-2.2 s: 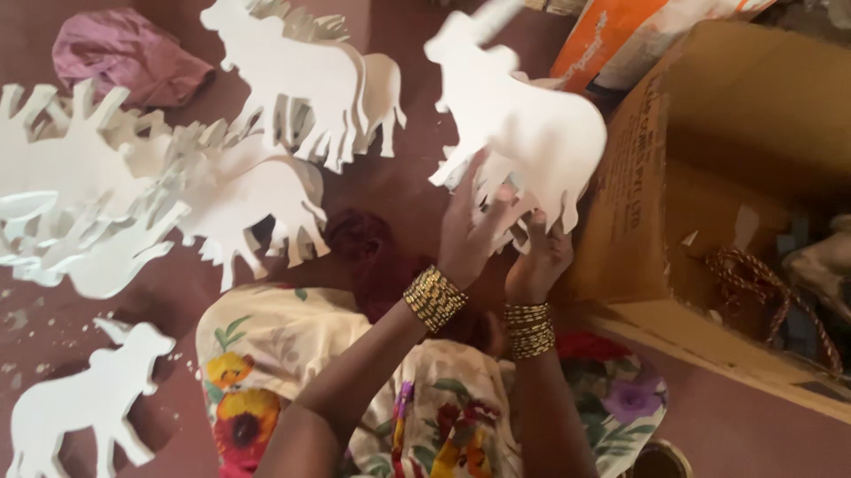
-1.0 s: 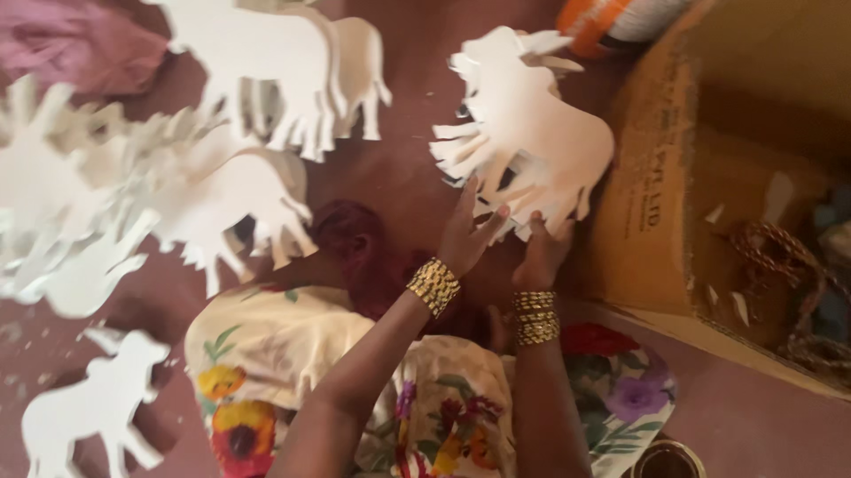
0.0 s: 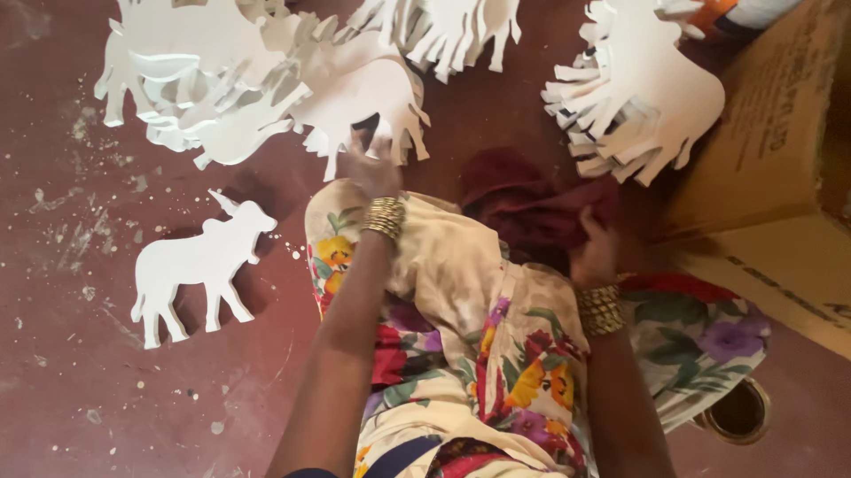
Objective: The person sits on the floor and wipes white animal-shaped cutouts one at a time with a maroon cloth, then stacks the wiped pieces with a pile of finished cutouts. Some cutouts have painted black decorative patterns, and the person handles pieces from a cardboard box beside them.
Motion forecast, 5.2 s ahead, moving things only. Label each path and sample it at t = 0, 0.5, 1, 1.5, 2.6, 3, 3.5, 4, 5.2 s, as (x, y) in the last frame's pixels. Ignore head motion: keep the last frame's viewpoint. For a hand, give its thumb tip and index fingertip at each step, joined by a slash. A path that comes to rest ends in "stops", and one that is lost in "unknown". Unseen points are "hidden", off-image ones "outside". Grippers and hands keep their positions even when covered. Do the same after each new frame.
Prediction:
white bull cutout: (359, 93) (365, 89) (383, 85) (521, 115) (548, 189) (516, 199) (467, 122) (502, 129) (514, 166)
maroon cloth: (535, 202) (514, 192) (514, 194) (543, 210) (581, 241) (581, 241) (553, 205) (554, 170) (547, 228)
left hand: (385, 126)/(359, 121) (371, 116)/(383, 132) (390, 130)/(394, 125) (471, 179)/(483, 175) (442, 128)/(462, 120) (466, 171)/(464, 135) (448, 113)/(436, 88) (486, 142)/(479, 123) (492, 139)/(493, 125)
right hand: (589, 208)/(584, 193) (567, 209)/(569, 198) (557, 207)/(555, 206) (594, 197)/(582, 183) (618, 206)/(620, 182) (597, 198)/(595, 177) (533, 216)/(556, 204) (501, 196)/(519, 161) (517, 220)/(508, 200)

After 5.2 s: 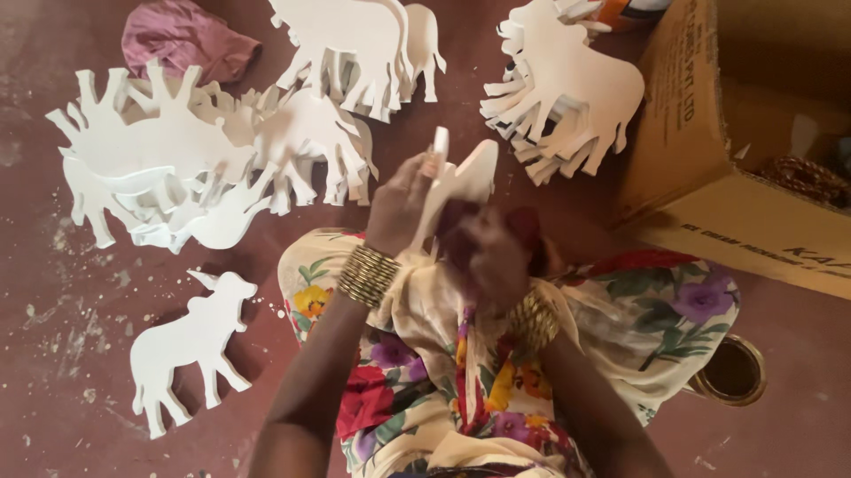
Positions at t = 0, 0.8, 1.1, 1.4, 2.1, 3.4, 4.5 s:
white bull cutout: (459, 186) (457, 175) (479, 167) (459, 177) (438, 192) (418, 161) (504, 209)
maroon cloth: (485, 239) (465, 249) (442, 228) (434, 227) (463, 202) (491, 239) (533, 284)
left hand: (430, 167)/(431, 153) (415, 155)/(440, 141) (392, 160)/(465, 155) (372, 179)/(429, 169) (414, 199)/(415, 171) (353, 189)/(354, 153) (425, 248)/(442, 225)
right hand: (478, 234)/(466, 217) (459, 256)/(451, 219) (428, 246)/(463, 194) (399, 248)/(421, 210) (444, 212)/(465, 181) (447, 247)/(446, 229) (551, 238)/(548, 214)

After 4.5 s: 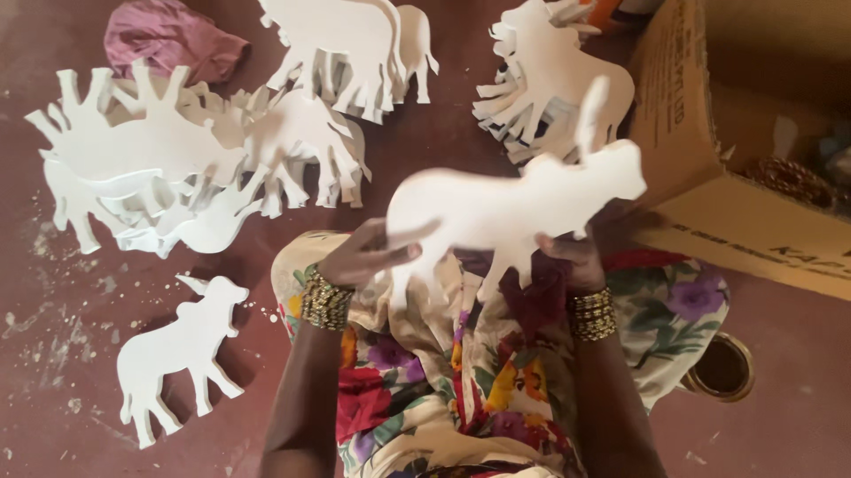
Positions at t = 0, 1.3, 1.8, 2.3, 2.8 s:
white bull cutout: (499, 210) (472, 197) (445, 207) (463, 214) (375, 139)
maroon cloth: (532, 285) (482, 241) (478, 225) (506, 221) (479, 255)
left hand: (420, 250)/(437, 227) (461, 278)/(457, 207) (432, 246)/(436, 234) (423, 254)/(441, 238) (347, 213)/(373, 193)
right hand: (545, 238)/(541, 214) (489, 185)/(479, 164) (466, 186)/(461, 169) (514, 170)/(509, 142) (419, 302)/(411, 292)

